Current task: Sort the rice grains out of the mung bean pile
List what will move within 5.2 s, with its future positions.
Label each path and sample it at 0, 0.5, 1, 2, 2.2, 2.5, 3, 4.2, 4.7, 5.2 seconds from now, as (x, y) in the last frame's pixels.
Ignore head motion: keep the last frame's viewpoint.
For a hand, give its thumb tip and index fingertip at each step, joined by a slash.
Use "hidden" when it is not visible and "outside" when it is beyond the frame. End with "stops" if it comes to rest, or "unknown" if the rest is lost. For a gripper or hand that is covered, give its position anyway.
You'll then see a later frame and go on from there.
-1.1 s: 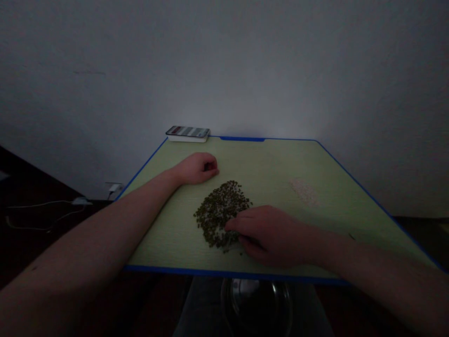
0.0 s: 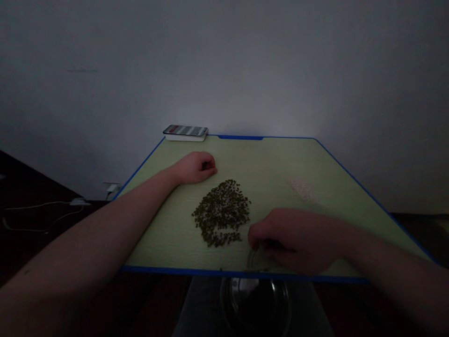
clear plastic protractor: (265, 257) (215, 256) (264, 262) (276, 239) (271, 229) (273, 209) (239, 214) (272, 195) (272, 190) (271, 198)
right hand: (275, 252)/(256, 255) (233, 263)/(218, 269) (265, 260)/(262, 276) (285, 247)/(272, 245) (278, 228)/(263, 217) (276, 207)/(267, 206) (236, 206)/(227, 214) (273, 198)/(267, 194) (274, 191)/(265, 187) (274, 196)/(263, 195)

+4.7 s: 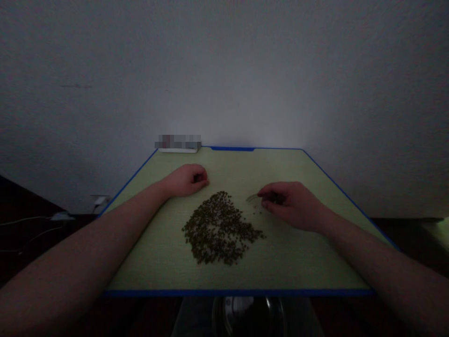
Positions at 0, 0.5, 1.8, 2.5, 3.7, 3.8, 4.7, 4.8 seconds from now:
clear plastic protractor: (262, 201) (262, 210) (284, 230) (285, 230) (282, 235) (279, 236) (275, 237) (274, 239)
right hand: (264, 203)/(256, 199) (264, 207)/(254, 206) (288, 226)/(278, 227) (289, 226)/(281, 228) (284, 229)/(273, 229) (281, 229)/(268, 230) (276, 231)/(263, 232) (277, 232)/(263, 234)

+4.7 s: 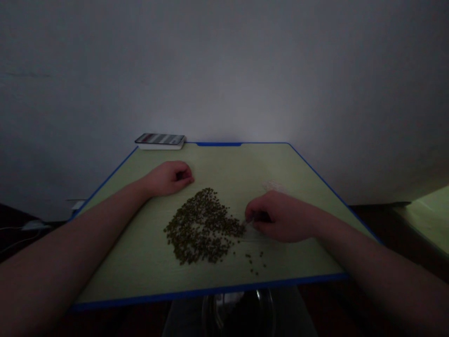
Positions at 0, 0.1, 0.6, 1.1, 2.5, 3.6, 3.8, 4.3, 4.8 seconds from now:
clear plastic protractor: (261, 231) (260, 233) (249, 247) (251, 271) (268, 228) (266, 207) (261, 219) (264, 237) (274, 240)
right hand: (262, 225)/(249, 228) (262, 226)/(250, 229) (259, 240)/(246, 244) (264, 263)/(253, 267) (269, 220)/(265, 221) (268, 203)/(262, 203) (260, 214)/(252, 214) (264, 230)/(254, 230) (276, 233)/(270, 236)

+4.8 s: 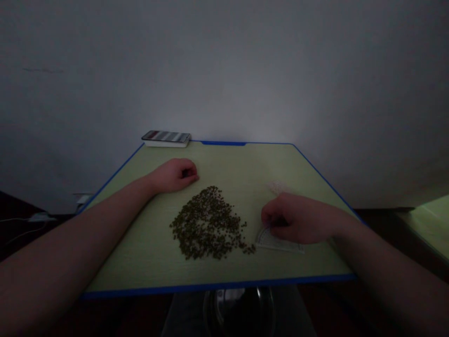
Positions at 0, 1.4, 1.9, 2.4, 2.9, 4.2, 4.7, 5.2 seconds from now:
clear plastic protractor: (278, 239) (277, 231) (269, 229) (274, 214) (273, 240) (274, 238) (266, 242) (273, 229)
right hand: (280, 232)/(273, 235) (275, 224)/(266, 225) (270, 223)/(259, 223) (275, 210)/(268, 210) (276, 233)/(269, 237) (280, 230)/(278, 231) (272, 236)/(268, 238) (276, 223)/(272, 226)

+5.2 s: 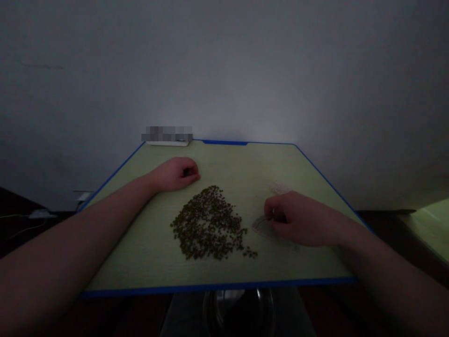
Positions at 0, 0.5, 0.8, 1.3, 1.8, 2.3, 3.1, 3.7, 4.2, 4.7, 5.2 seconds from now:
clear plastic protractor: (274, 230) (270, 229) (271, 214) (276, 216) (266, 236) (274, 246) (274, 246) (274, 247) (275, 243) (274, 239) (272, 246)
right hand: (278, 224)/(274, 227) (272, 222)/(267, 223) (272, 209)/(267, 208) (275, 209)/(267, 208) (271, 231)/(255, 232) (281, 240)/(271, 245) (284, 242)/(276, 246) (283, 241)/(273, 244) (283, 240)/(277, 241) (282, 234)/(276, 236) (281, 241)/(276, 243)

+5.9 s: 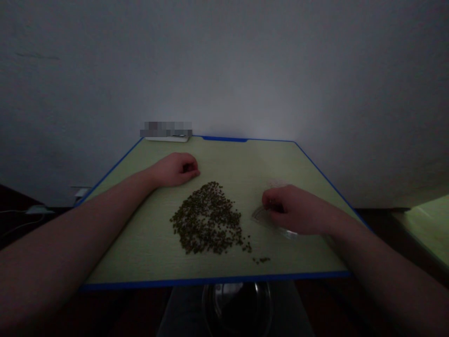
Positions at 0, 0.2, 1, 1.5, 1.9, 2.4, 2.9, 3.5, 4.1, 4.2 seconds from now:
clear plastic protractor: (273, 219) (279, 199) (261, 234) (267, 235) (268, 242) (267, 240) (267, 238) (266, 235) stops
right hand: (276, 214)/(274, 215) (281, 199)/(278, 199) (267, 228)/(255, 231) (274, 230)/(265, 235) (277, 234)/(270, 238) (275, 234)/(266, 238) (276, 234)/(270, 236) (273, 232)/(263, 235) (274, 230)/(268, 233) (275, 228)/(268, 232)

